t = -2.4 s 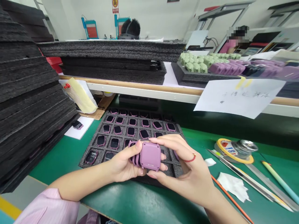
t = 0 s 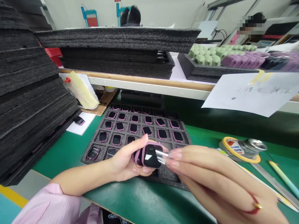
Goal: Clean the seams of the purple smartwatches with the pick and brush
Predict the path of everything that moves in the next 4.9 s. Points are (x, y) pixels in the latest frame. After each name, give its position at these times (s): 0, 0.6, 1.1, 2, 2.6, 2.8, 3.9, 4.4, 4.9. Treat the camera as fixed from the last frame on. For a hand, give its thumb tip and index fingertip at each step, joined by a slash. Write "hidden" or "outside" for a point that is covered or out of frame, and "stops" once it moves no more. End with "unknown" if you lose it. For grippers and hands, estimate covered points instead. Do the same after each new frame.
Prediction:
purple smartwatch: (152, 156) (153, 155) (151, 156) (171, 158) hidden hidden (170, 166) stops
purple smartwatch: (141, 156) (142, 155) (142, 153) (137, 140) (147, 148) (145, 147) (152, 151) (153, 153) (154, 154)
purple smartwatch: (136, 156) (136, 157) (137, 153) (132, 142) (135, 149) (131, 146) (139, 154) stops
left hand: (151, 133)/(164, 153) (150, 134)/(163, 151) (154, 139)/(157, 158) (142, 130)/(144, 133) (148, 133)/(153, 149) (143, 137)/(144, 133) (149, 129)/(165, 147) (151, 132)/(167, 148) (148, 131)/(169, 147)
right hand: (180, 168)/(170, 161) (186, 188)/(160, 171) (149, 170)/(151, 140) (171, 162)/(169, 149) (146, 174)/(154, 151) (144, 165)/(156, 155) (146, 165)/(151, 135) (148, 164)/(152, 137) (187, 142)/(200, 125)

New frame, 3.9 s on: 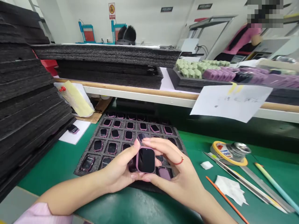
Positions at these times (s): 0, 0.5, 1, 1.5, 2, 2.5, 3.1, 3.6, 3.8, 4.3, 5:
purple smartwatch: (146, 160) (147, 162) (148, 163) (148, 162) (147, 163) (146, 169) (155, 158) (143, 176) stops
purple smartwatch: (133, 164) (133, 165) (134, 165) (134, 165) (134, 166) (135, 161) (134, 158) (133, 154) (141, 154) (147, 156) (149, 159)
left hand: (143, 138)/(159, 155) (144, 141)/(161, 156) (142, 140)/(162, 155) (144, 141)/(162, 157) (143, 141)/(161, 158) (149, 150)/(153, 164) (148, 144)/(146, 150) (142, 133)/(145, 153) (141, 133)/(153, 153) (146, 139)/(148, 159) (146, 140)/(155, 158)
right hand: (141, 174)/(144, 144) (143, 173)/(145, 146) (178, 149)/(187, 133) (173, 150)/(174, 148) unknown

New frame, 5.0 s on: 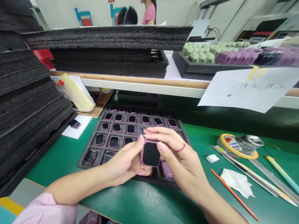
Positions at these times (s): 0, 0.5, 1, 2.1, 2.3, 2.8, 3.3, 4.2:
purple smartwatch: (151, 154) (151, 154) (151, 155) (147, 157) (143, 155) (127, 162) stops
stack of purple smartwatches: hidden hidden hidden hidden hidden hidden (88, 156) (110, 161)
left hand: (147, 134)/(158, 152) (146, 134)/(167, 149) (148, 135)/(168, 148) (146, 135)/(155, 153) (130, 120)/(131, 128) (93, 158)/(98, 156) (94, 158)/(92, 156) (115, 165)/(114, 158)
right hand: (157, 143)/(146, 138) (184, 143)/(196, 128) (182, 145)/(185, 131) (148, 163)/(147, 143) (141, 162)/(140, 147) (163, 153)/(158, 147) (184, 155)/(173, 146) (155, 147)/(155, 140)

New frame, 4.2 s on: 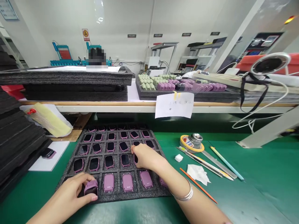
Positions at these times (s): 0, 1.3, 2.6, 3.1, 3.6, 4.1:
stack of purple smartwatches: (91, 188) (123, 165) (124, 171) (125, 171) (124, 171) (122, 171)
left hand: (96, 190)/(95, 184) (116, 146)/(132, 155) (140, 192)/(129, 152) (139, 196)/(130, 153) (137, 194)/(131, 156) (136, 184)/(131, 159)
right hand: (134, 161)/(133, 154) (119, 171)/(115, 142) (114, 181)/(116, 143) (116, 181)/(117, 145) (114, 180)/(118, 141) (139, 157)/(128, 131)

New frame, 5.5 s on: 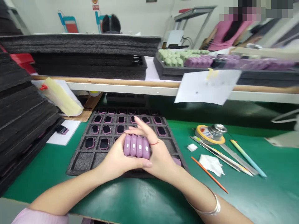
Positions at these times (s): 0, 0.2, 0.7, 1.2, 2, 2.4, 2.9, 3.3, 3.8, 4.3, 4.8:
stack of purple smartwatches: (137, 147) (136, 154) (127, 155) (128, 158) (127, 160) (128, 164) (129, 164) (129, 164) (129, 165) (129, 165) (128, 163)
orange pick: (209, 174) (209, 174) (205, 164) (260, 132) (161, 156) (141, 158) (148, 167) stops
left hand: (154, 164)/(140, 137) (151, 170)/(139, 133) (137, 164)/(132, 147) (137, 169)/(134, 148) (139, 175)/(132, 153) (141, 182)/(131, 148) (140, 175)/(132, 158) (141, 177)/(131, 159) (141, 178)/(131, 161) (141, 178)/(132, 162) (140, 177)/(129, 163)
right hand: (127, 158)/(135, 117) (152, 169)/(150, 133) (212, 172)/(206, 167) (243, 121)/(237, 128) (152, 149)/(145, 154) (138, 152)/(132, 159) (132, 170)/(132, 175) (132, 168)/(132, 173) (132, 168)/(135, 176) (130, 169)/(133, 175) (130, 168)/(133, 174)

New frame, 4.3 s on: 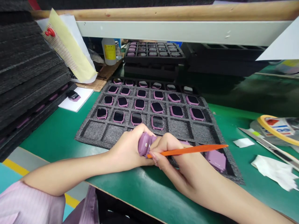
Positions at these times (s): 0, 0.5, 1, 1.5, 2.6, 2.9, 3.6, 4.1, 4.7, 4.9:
orange pick: (188, 150) (195, 149) (198, 164) (194, 171) (186, 157) (190, 153) (231, 157) (215, 153) (204, 141) (208, 151)
left hand: (162, 163)/(151, 141) (161, 162)/(146, 142) (160, 163)/(148, 142) (160, 162)/(148, 141) (160, 160)/(145, 143) (161, 162)/(148, 142) (163, 165)/(153, 136) (162, 160)/(149, 137) (165, 157)/(149, 136) (162, 155)/(148, 136)
right hand: (152, 149)/(155, 158) (153, 148)/(158, 156) (150, 151)/(151, 157) (149, 151)/(150, 159) (146, 148)/(150, 158) (151, 146)/(152, 155) (168, 153)/(171, 160) (163, 150)/(167, 155) (162, 145)/(166, 152) (160, 147)/(165, 153)

